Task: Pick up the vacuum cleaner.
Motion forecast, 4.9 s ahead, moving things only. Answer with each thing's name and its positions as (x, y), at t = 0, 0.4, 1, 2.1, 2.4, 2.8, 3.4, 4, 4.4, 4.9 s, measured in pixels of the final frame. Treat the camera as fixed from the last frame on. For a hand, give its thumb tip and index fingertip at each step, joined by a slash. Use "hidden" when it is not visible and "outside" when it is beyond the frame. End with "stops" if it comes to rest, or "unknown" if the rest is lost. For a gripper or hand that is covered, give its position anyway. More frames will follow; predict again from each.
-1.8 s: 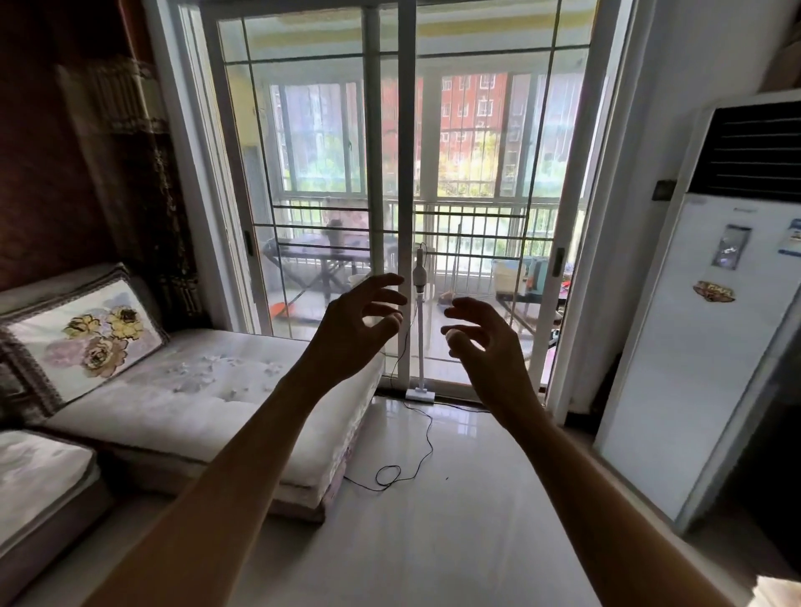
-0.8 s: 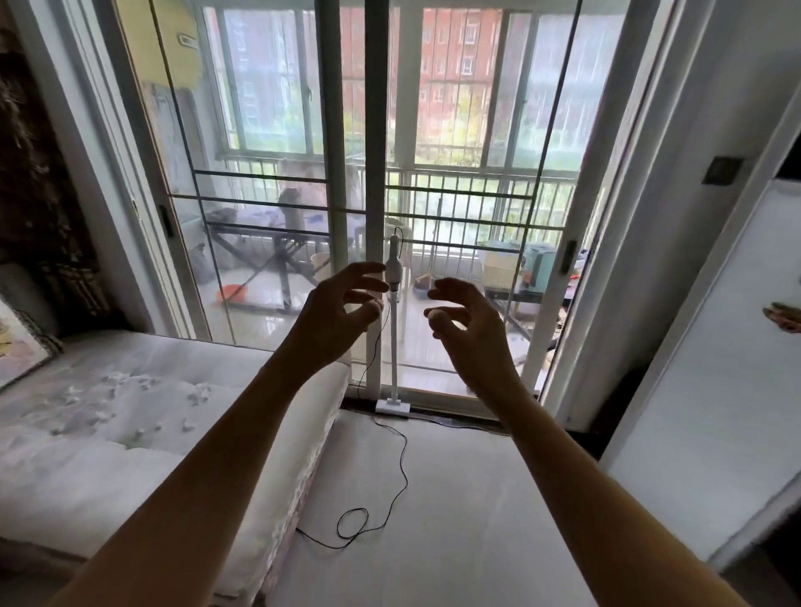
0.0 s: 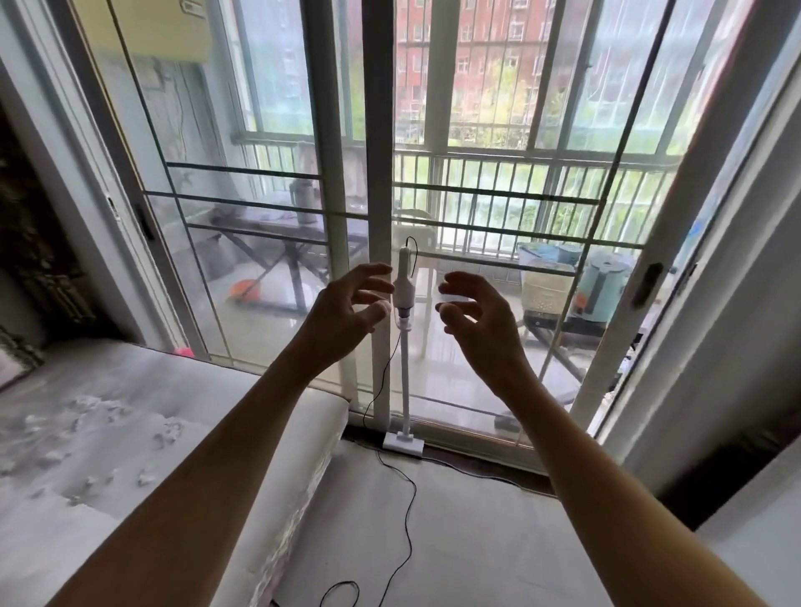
white corded stick vacuum cleaner: (404, 299) (404, 299) (404, 299) (401, 297) (403, 301) (412, 294) (428, 303) (464, 313) (486, 315) (490, 295)
left hand: (389, 300)/(389, 267) (404, 260)/(403, 237) (388, 251)/(388, 238) (377, 281)/(375, 271) (379, 286)/(372, 279) (393, 289)/(389, 283) (417, 284)/(436, 307) (463, 292)/(470, 305) (488, 290)/(487, 309) (496, 273)/(490, 290)
right hand: (440, 305)/(446, 275) (439, 265)/(441, 245) (415, 244)/(418, 232) (402, 267)/(397, 266) (400, 272)/(396, 271) (415, 263)/(408, 258) (435, 268)/(438, 263) (475, 274)/(494, 278) (515, 278)/(525, 282) (533, 256)/(547, 260)

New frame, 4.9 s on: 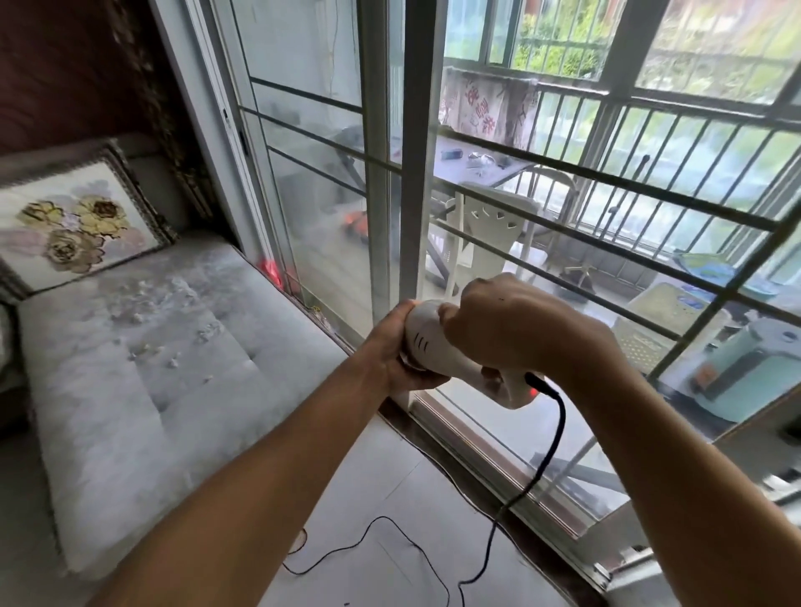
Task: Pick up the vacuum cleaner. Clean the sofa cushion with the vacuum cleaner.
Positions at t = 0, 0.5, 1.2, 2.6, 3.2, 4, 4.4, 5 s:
white corded stick vacuum cleaner: (431, 338) (346, 334) (24, 477) (119, 595) (169, 581) (157, 557) (127, 530) (62, 494)
left hand: (435, 310)/(441, 330) (343, 285)/(359, 315) outside/(58, 438) (78, 571)/(150, 570) (122, 562)/(193, 579) (129, 539)/(175, 551) (103, 511)/(142, 530) (37, 474)/(77, 493)
right hand: (445, 314)/(469, 331) (340, 316)/(376, 363) outside outside outside (128, 598)/outside (90, 562)/outside (18, 511)/outside

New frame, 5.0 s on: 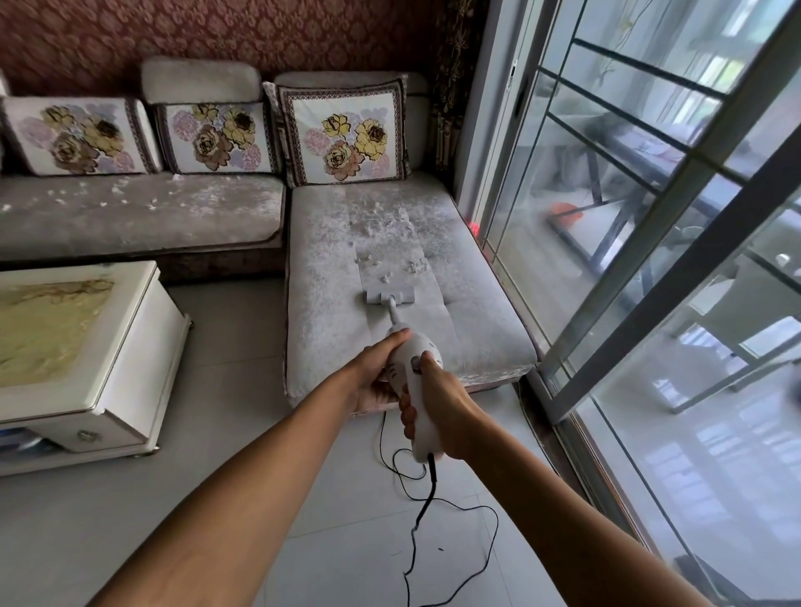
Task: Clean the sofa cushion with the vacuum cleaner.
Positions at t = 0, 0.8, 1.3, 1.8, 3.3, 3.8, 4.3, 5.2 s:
white corded stick vacuum cleaner: (413, 354) (416, 291) (423, 255) (420, 248) (444, 366) (466, 318) (478, 274) (459, 240)
left hand: (412, 332)/(416, 358) (412, 277)/(413, 300) (419, 246)/(419, 270) (415, 236)/(417, 262) (440, 342)/(439, 371) (461, 304)/(462, 328) (473, 260)/(472, 285) (456, 228)/(454, 254)
right hand: (419, 355)/(400, 396) (424, 286)/(409, 318) (432, 251)/(421, 278) (425, 244)/(416, 268) (451, 374)/(430, 408) (472, 326)/(452, 355) (487, 278)/(468, 302) (466, 241)/(450, 262)

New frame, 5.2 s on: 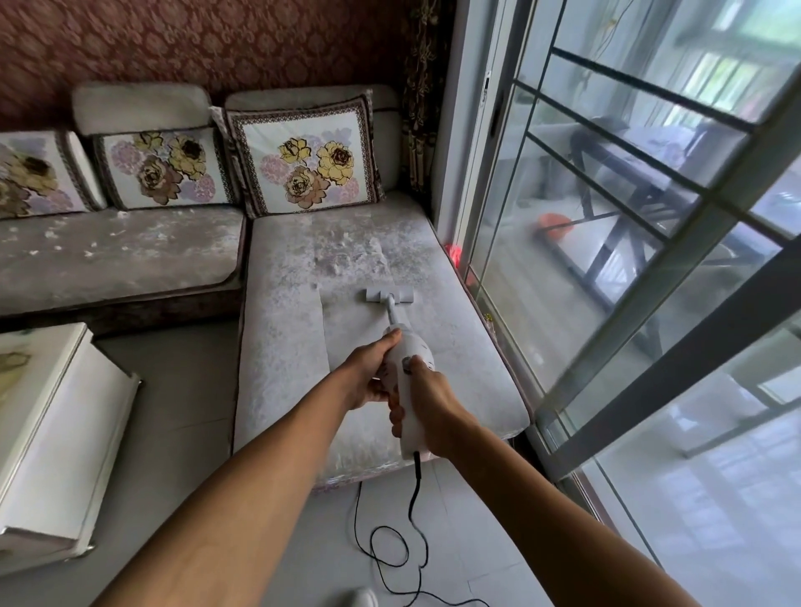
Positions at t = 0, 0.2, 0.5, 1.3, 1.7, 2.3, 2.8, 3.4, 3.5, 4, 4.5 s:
white corded stick vacuum cleaner: (405, 350) (394, 330) (383, 307) (387, 341) (415, 410) (362, 413) (294, 350) (288, 301) (289, 292) (297, 249) (299, 229)
left hand: (402, 330)/(406, 356) (393, 310)/(397, 336) (383, 287)/(389, 314) (387, 320)/(392, 346) (411, 384)/(416, 407) (361, 390)/(363, 411) (293, 331)/(302, 355) (286, 286)/(298, 312) (287, 278)/(299, 305) (292, 238)/(304, 267) (294, 221)/(304, 248)
right hand: (410, 363)/(390, 391) (398, 339)/(379, 370) (383, 313)/(365, 342) (388, 350)/(371, 382) (423, 416)/(402, 469) (364, 424)/(343, 477) (288, 353)/(271, 396) (280, 306)/(267, 336) (282, 297)/(268, 325) (293, 248)/(280, 271) (293, 228)/(279, 249)

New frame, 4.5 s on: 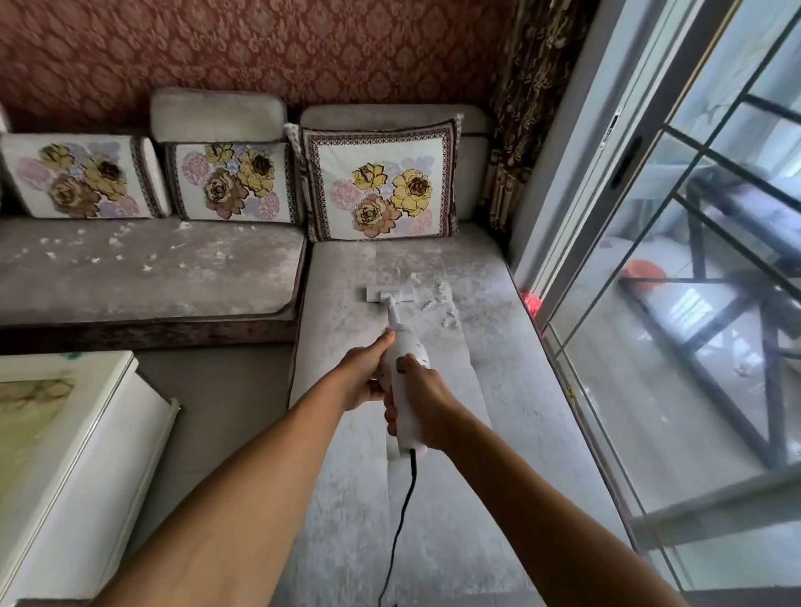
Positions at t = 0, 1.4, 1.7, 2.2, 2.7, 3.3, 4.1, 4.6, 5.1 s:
white corded stick vacuum cleaner: (404, 349) (381, 270) (386, 265) (405, 263) (425, 282) (453, 338) (457, 434) (432, 537) (445, 570)
left hand: (396, 330)/(401, 360) (373, 257)/(379, 280) (380, 256)/(384, 275) (401, 254)/(405, 274) (417, 274)/(422, 295) (442, 323)/(447, 349) (445, 406)/(451, 432) (424, 502)/(428, 523) (435, 529)/(438, 565)
right hand: (403, 359)/(382, 393) (377, 271)/(363, 295) (385, 265)/(372, 289) (408, 266)/(394, 291) (428, 288)/(411, 317) (458, 349)/(439, 381) (459, 457)/(445, 496) (439, 564)/outside (453, 600)/outside

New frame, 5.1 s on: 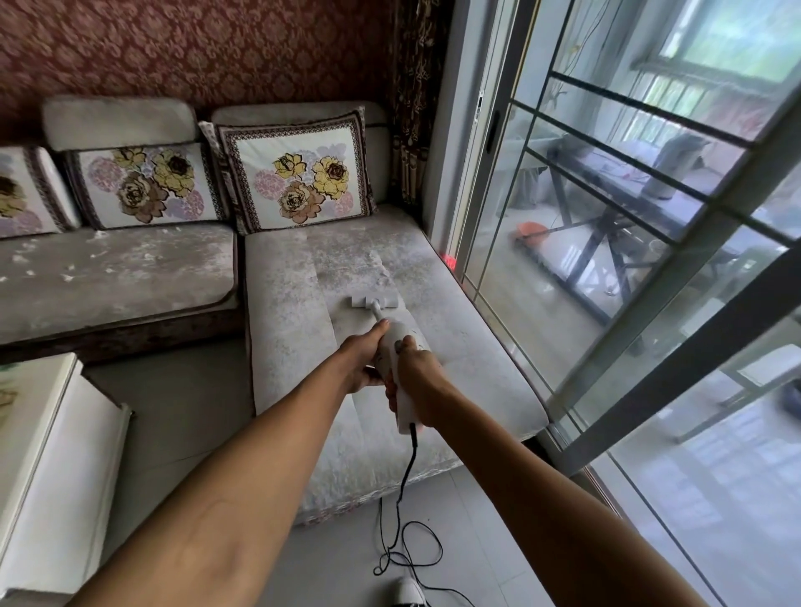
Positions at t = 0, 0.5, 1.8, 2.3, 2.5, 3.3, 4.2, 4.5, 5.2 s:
white corded stick vacuum cleaner: (399, 335) (413, 302) (397, 235) (382, 219) (378, 213) (374, 200) (382, 219) (401, 243) (422, 299)
left hand: (390, 320)/(396, 346) (402, 290)/(408, 317) (389, 225)/(394, 249) (375, 210)/(381, 234) (371, 205)/(377, 227) (367, 191)/(373, 215) (375, 212)/(380, 234) (391, 235)/(396, 259) (411, 285)/(418, 312)
right hand: (405, 338)/(383, 378) (420, 303)/(404, 337) (402, 231)/(390, 258) (386, 215)/(373, 237) (379, 211)/(368, 232) (375, 195)/(366, 213) (384, 217)/(372, 238) (403, 242)/(396, 261) (415, 302)/(408, 327)

